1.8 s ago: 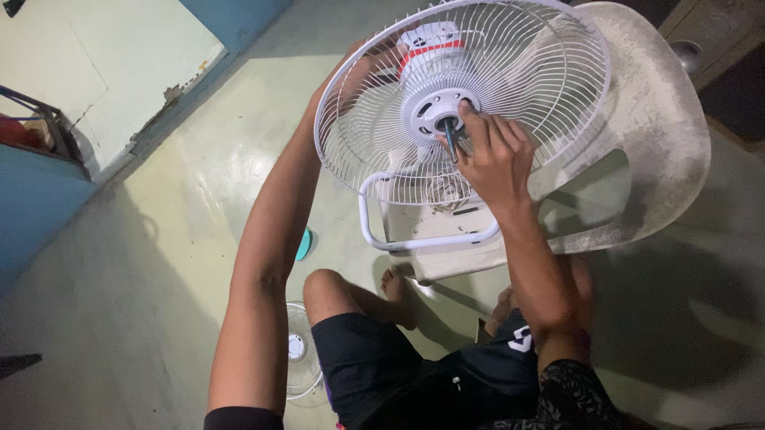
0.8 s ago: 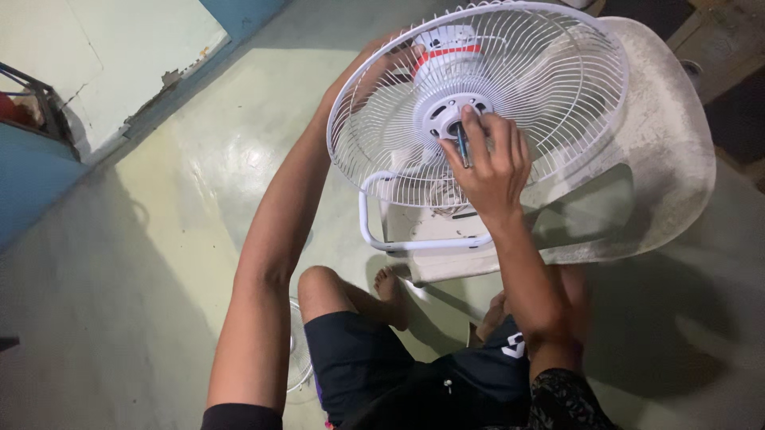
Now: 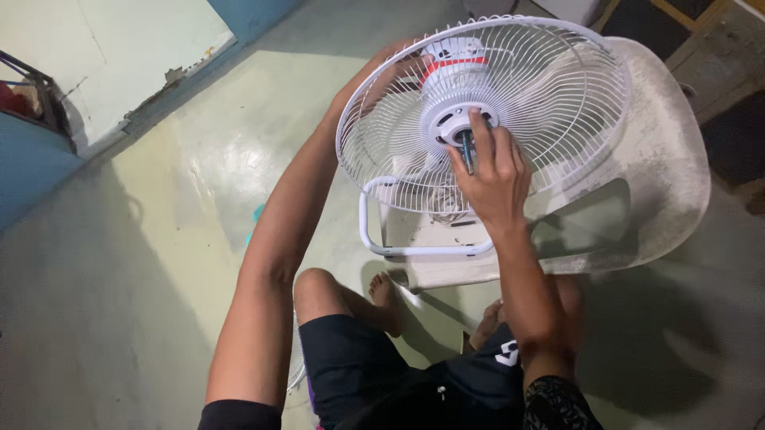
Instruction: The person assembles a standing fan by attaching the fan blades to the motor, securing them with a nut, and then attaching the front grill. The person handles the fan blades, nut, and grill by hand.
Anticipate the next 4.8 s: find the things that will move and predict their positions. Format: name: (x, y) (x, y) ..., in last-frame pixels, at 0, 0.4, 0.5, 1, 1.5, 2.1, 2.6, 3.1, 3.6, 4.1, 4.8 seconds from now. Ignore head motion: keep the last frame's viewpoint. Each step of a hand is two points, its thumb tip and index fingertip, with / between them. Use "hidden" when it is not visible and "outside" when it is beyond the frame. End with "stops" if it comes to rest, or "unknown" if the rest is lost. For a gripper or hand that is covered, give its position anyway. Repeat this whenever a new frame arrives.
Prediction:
white fan body with rear wire grille: (460, 107) (461, 108) (461, 108) (465, 107) (470, 106) (487, 104) (497, 105) (499, 159) stops
left hand: (432, 60)/(437, 58) (433, 60)/(437, 50) (432, 60)/(436, 53) (433, 64)/(441, 46) (432, 65)/(443, 43) (440, 69)/(449, 40) (428, 79)/(428, 46) (330, 241)/(332, 230) (335, 314)/(340, 312) (316, 283)/(316, 281) (287, 260)/(281, 258)
right hand: (452, 152)/(476, 114) (458, 148)/(483, 117) (454, 146)/(484, 118) (449, 145)/(488, 129) (452, 148)/(487, 125) (446, 151)/(479, 131) (438, 172)/(485, 141) (333, 279)/(340, 263) (235, 265)/(236, 252) (268, 232)/(273, 227) (269, 225)/(275, 220)

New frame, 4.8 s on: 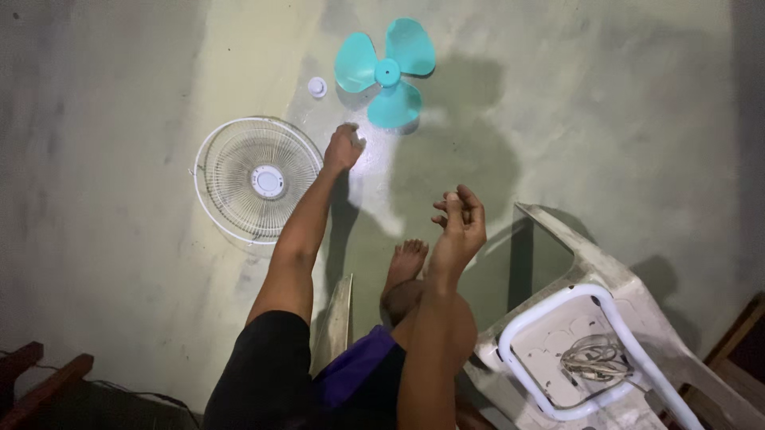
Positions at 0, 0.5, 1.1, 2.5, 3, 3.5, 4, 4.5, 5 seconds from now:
turquoise three-blade fan propeller: (387, 73) (387, 73) (380, 68) (389, 90) (377, 120) (356, 202) (487, 342) outside outside
left hand: (364, 139)/(357, 124) (391, 131)/(384, 108) (391, 127)/(381, 116) (391, 125)/(397, 129) (368, 176)/(369, 168) (336, 263)/(342, 249) (387, 387)/(388, 366) outside outside
right hand: (453, 199)/(458, 188) (452, 194)/(456, 186) (443, 192)/(447, 183) (474, 238)/(473, 228) (474, 230)/(471, 220) (449, 240)/(440, 227) outside outside outside

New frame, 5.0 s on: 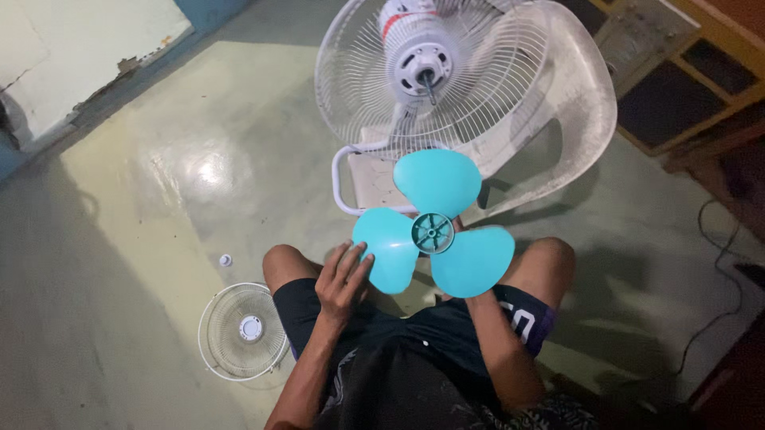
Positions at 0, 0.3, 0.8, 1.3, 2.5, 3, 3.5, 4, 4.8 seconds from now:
turquoise three-blade fan propeller: (433, 233) (440, 223) (412, 210) (417, 217) (476, 185) (471, 147) (485, 173) (498, 200) (488, 195)
left hand: (370, 259)/(371, 251) (382, 270)/(386, 258) (359, 249)/(368, 248) (363, 251)/(372, 252) (372, 237)/(383, 216) (362, 167)/(365, 147) (438, 107)/(451, 118) (436, 109)/(452, 111) (431, 106)/(448, 107)
right hand: (444, 234)/(429, 219) (462, 228)/(445, 215) (505, 235)/(486, 227) (512, 239)/(495, 234) (461, 199)/(493, 171) (457, 167)/(474, 151) (474, 192)/(493, 170) (489, 218)/(497, 210) (477, 211)/(484, 199)

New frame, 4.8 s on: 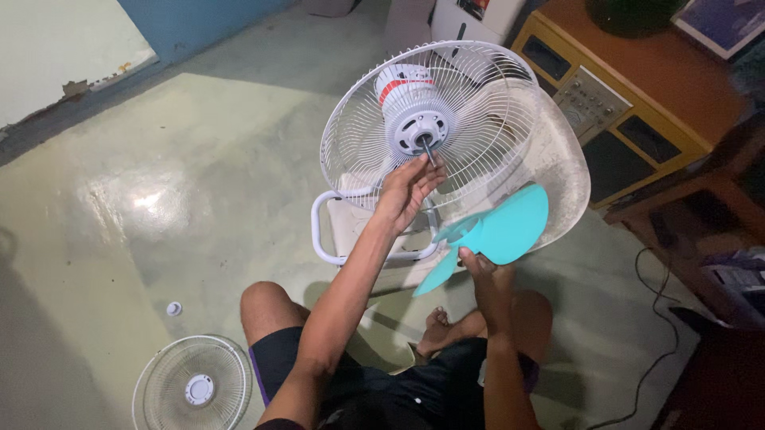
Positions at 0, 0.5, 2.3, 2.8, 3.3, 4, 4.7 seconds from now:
white fan body with rear wire grille: (417, 117) (417, 117) (380, 171) (391, 152) (420, 121) (400, 126) (408, 125)
turquoise three-blade fan propeller: (473, 236) (457, 201) hidden hidden (461, 173) (454, 180) (460, 180)
left hand: (420, 156)/(433, 156) (423, 157)/(431, 162) (364, 156)/(349, 129) (358, 147)/(347, 119) (352, 145)/(349, 120) (338, 145)/(334, 114) (356, 152)/(362, 109)
right hand: (465, 252)/(469, 240) (449, 215)/(454, 206) unknown

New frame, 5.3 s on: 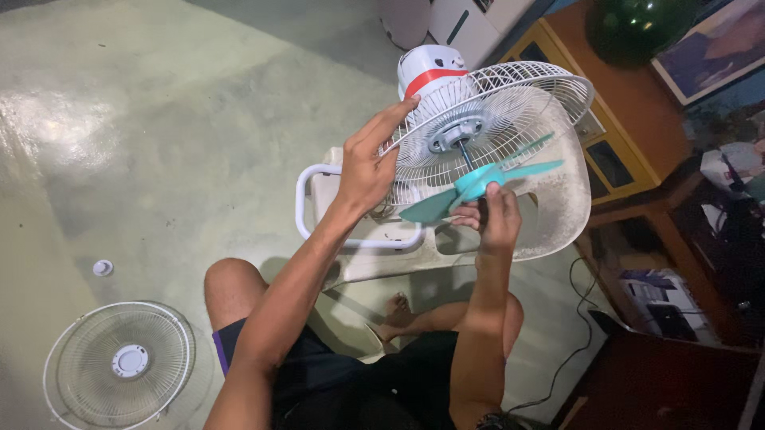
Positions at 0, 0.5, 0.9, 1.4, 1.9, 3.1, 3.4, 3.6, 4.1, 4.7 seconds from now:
white fan body with rear wire grille: (449, 116) (447, 113) (447, 110) (445, 104) (453, 106) (500, 230) (499, 211) (499, 214) (487, 183) (455, 116)
turquoise three-blade fan propeller: (479, 183) (471, 153) (472, 151) (473, 148) (474, 152) (499, 268) (498, 240) (501, 242) (485, 218) (472, 152)
left hand: (389, 147)/(413, 99) (388, 144)/(411, 94) (385, 144)/(409, 91) (403, 156)/(402, 109) (381, 165)/(390, 118) (415, 277)/(416, 239) (413, 263)/(424, 222) (412, 270)/(423, 230) (398, 243)/(410, 197) (379, 165)/(388, 112)
right hand: (495, 185)/(483, 190) (466, 158)/(480, 157) (460, 162)/(478, 157) (459, 160)/(483, 159) (451, 175)/(493, 145) (458, 277)/(489, 269) (490, 254)/(508, 238) (505, 252)/(493, 241) (497, 232)/(490, 223) (456, 186)/(495, 155)

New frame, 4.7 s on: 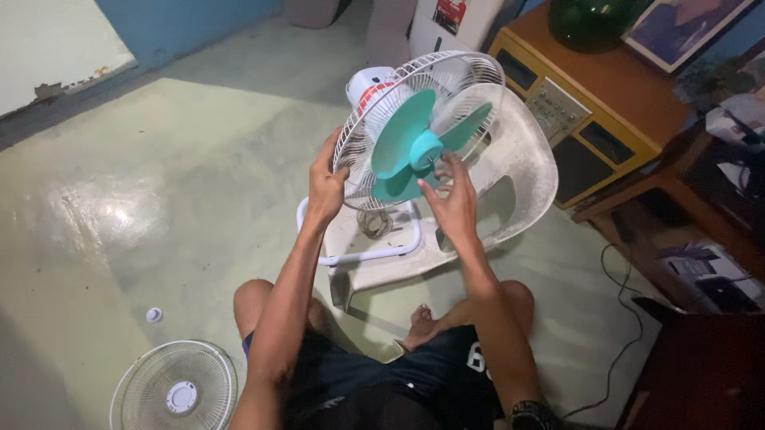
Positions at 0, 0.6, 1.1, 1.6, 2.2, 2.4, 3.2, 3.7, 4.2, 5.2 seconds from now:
left hand: (345, 175)/(344, 129) (352, 189)/(324, 149) (420, 172)/(396, 155) (418, 169)/(405, 165) (421, 170)/(406, 161) (422, 171)/(410, 164) (420, 175)/(412, 168) (421, 178)/(418, 178) (424, 217)/(410, 198) (421, 165)/(417, 138)
right hand: (419, 182)/(448, 148) (426, 172)/(443, 155) (429, 161)/(432, 160) (428, 162)/(432, 165) (430, 158)/(432, 165) (429, 163)/(435, 162) (427, 166)/(433, 167) (426, 165)/(430, 169) stops

